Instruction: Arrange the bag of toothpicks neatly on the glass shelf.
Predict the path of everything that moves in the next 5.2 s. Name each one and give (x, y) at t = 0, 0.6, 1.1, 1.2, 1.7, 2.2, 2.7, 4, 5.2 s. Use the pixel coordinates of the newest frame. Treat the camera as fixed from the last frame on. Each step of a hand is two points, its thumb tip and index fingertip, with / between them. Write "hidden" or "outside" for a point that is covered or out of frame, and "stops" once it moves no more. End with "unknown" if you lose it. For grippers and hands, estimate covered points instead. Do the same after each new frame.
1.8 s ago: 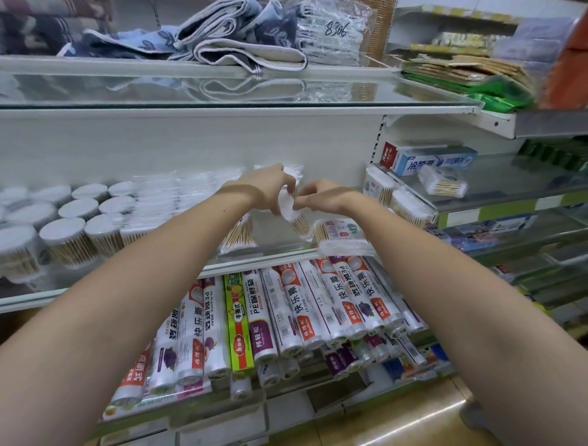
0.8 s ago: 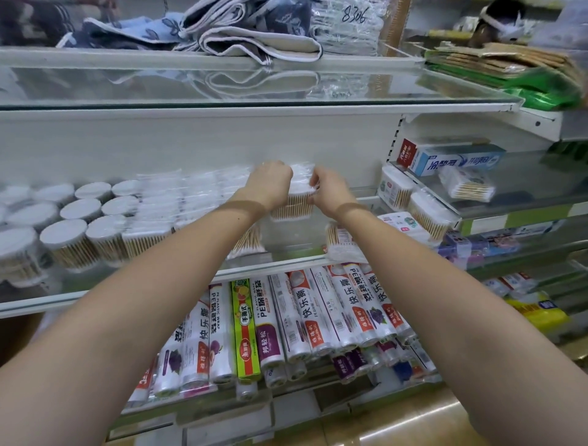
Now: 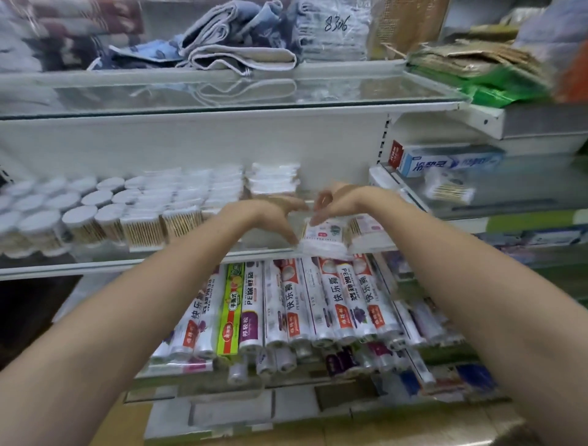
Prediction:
clear bag of cotton swabs: (324, 235) (305, 224) (292, 225) (291, 222) (290, 220) (296, 224) (298, 222) (297, 223) (275, 219)
left hand: (298, 243)/(310, 209) (281, 216)/(279, 223) (286, 228)/(271, 218) (277, 225)/(269, 215) (271, 221)/(268, 207) (277, 237)/(278, 223) (275, 216)/(276, 196) (277, 225)/(269, 210) (256, 209)/(262, 196)
right hand: (308, 223)/(314, 217) (307, 209)/(310, 209) (298, 227)/(289, 202) (295, 227)/(289, 198) (289, 229)/(295, 194) (301, 217)/(305, 218) (302, 228)/(298, 208) (301, 223)/(298, 197) (286, 208)/(273, 198)

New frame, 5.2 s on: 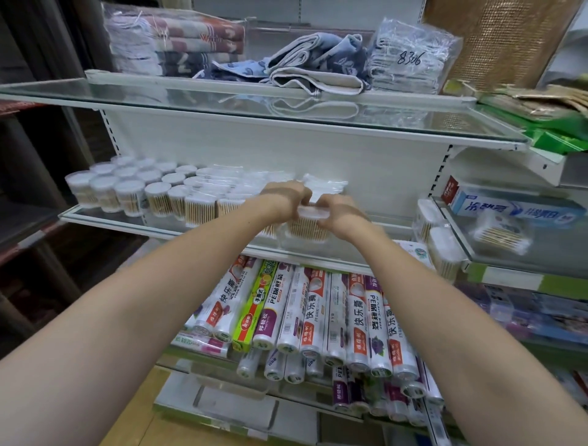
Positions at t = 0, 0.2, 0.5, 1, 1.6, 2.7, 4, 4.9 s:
clear bag of cotton swabs: (413, 255) (413, 255) (413, 255) (413, 255) (405, 250) (369, 241) (373, 209) (371, 244)
left hand: (296, 213)/(304, 203) (289, 200)/(304, 200) (292, 200)/(303, 198) (347, 215)/(346, 207) (386, 262)/(392, 232) (354, 234)/(356, 220) (354, 210)/(348, 211) (357, 232)/(361, 219)
right hand: (324, 218)/(314, 207) (328, 214)/(317, 204) (330, 211)/(321, 203) (365, 223)/(355, 214) (405, 264)/(394, 235) (374, 248)/(378, 225) (366, 234)/(370, 232) (383, 241)/(394, 232)

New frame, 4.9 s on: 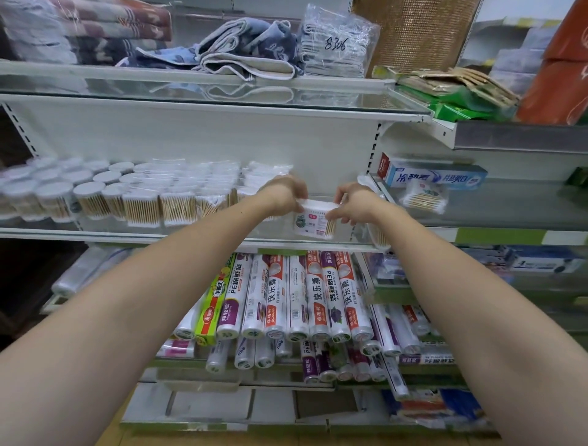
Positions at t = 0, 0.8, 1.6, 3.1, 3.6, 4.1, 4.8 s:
clear bag of cotton swabs: (315, 219) (313, 215) (312, 205) (310, 194) (306, 180) stops
clear bag of cotton swabs: (368, 186) (368, 186) (368, 186) (358, 188) (353, 193) (335, 202) (328, 205)
left hand: (303, 210)/(306, 198) (306, 202)/(302, 200) (304, 200)/(308, 187) (335, 176)/(338, 171) (345, 195)/(353, 175) (322, 198)/(321, 186) (316, 198)/(309, 191)
right hand: (328, 216)/(337, 206) (326, 198)/(327, 202) (310, 197)/(333, 202) (368, 175)/(369, 171) (364, 189)/(361, 183) (350, 193)/(338, 183) (342, 191)/(334, 192)

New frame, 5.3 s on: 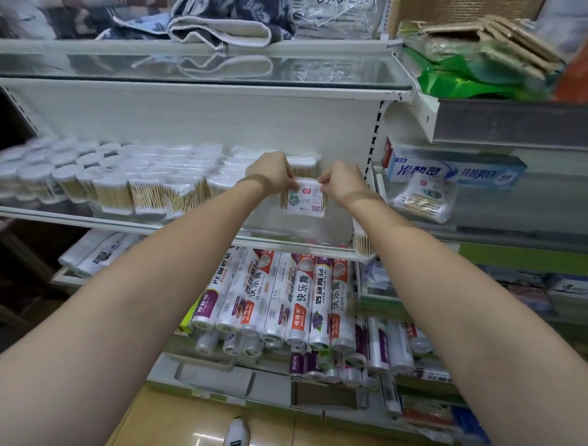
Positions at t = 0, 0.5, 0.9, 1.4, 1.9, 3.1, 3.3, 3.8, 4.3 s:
clear bag of cotton swabs: (304, 198) (304, 200) (303, 206) (304, 199) (294, 178) stops
clear bag of cotton swabs: (363, 239) (363, 239) (363, 239) (363, 239) (363, 239) (362, 227) (353, 228) (314, 214) (299, 216)
left hand: (297, 185)/(292, 184) (298, 189)/(291, 186) (309, 187)/(298, 183) (293, 198)/(297, 181) (276, 170)/(277, 167) (348, 220)/(359, 196) (339, 224)/(332, 199) (295, 209)/(292, 193) (281, 209)/(289, 205)
right hand: (328, 184)/(322, 181) (324, 189)/(320, 182) (311, 172)/(320, 191) (316, 201)/(309, 183) (309, 175)/(313, 163) (351, 224)/(373, 207) (355, 229)/(358, 207) (335, 206)/(318, 200) (295, 202)/(308, 192)

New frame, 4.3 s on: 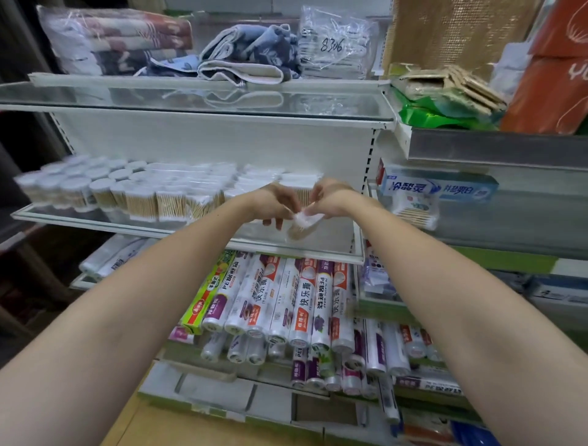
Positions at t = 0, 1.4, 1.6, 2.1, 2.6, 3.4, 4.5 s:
clear bag of cotton swabs: (304, 223) (275, 216) (274, 216) (271, 215) (266, 216) (263, 215) (262, 204)
left hand: (289, 216)/(296, 213) (270, 209)/(272, 202) (271, 212)/(272, 202) (272, 212)/(271, 202) (270, 214)/(270, 202) (294, 211)/(278, 205) (283, 204)/(281, 192)
right hand: (302, 210)/(312, 203) (297, 216)/(304, 206) (297, 219)/(304, 208) (298, 217)/(305, 206) (299, 217)/(301, 200) (298, 220)/(306, 212) (297, 212)/(303, 194)

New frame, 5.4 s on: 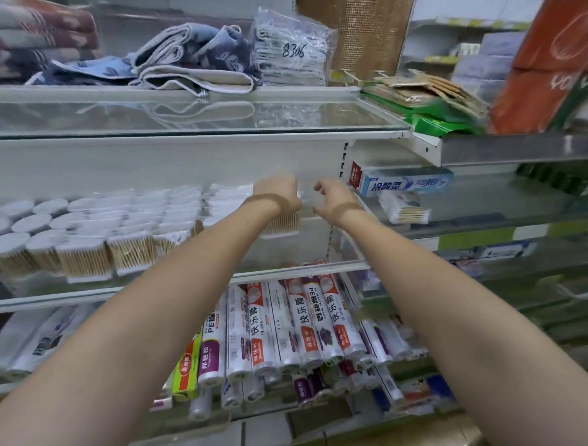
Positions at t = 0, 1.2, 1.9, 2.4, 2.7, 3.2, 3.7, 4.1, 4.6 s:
clear bag of cotton swabs: (281, 222) hidden (274, 247) (274, 247) (274, 247) hidden hidden hidden hidden
clear bag of cotton swabs: (404, 208) (330, 208) (299, 215) (292, 221) (273, 208) (272, 218) (279, 221) (289, 225) (290, 243)
left hand: (296, 198)/(291, 196) (320, 220)/(318, 195) (272, 230)/(289, 199) (285, 209)/(275, 206) (257, 202)/(252, 202) (263, 219)/(254, 227) (266, 232)/(252, 210) (275, 235)/(270, 212) (289, 211)/(271, 233)
right hand: (316, 203)/(314, 190) (328, 223)/(344, 203) (317, 230)/(317, 206) (311, 236)/(298, 198) (295, 219)/(305, 225) (274, 234)/(279, 238) (295, 240)/(296, 216) (306, 241)/(299, 215) (290, 248)/(304, 239)

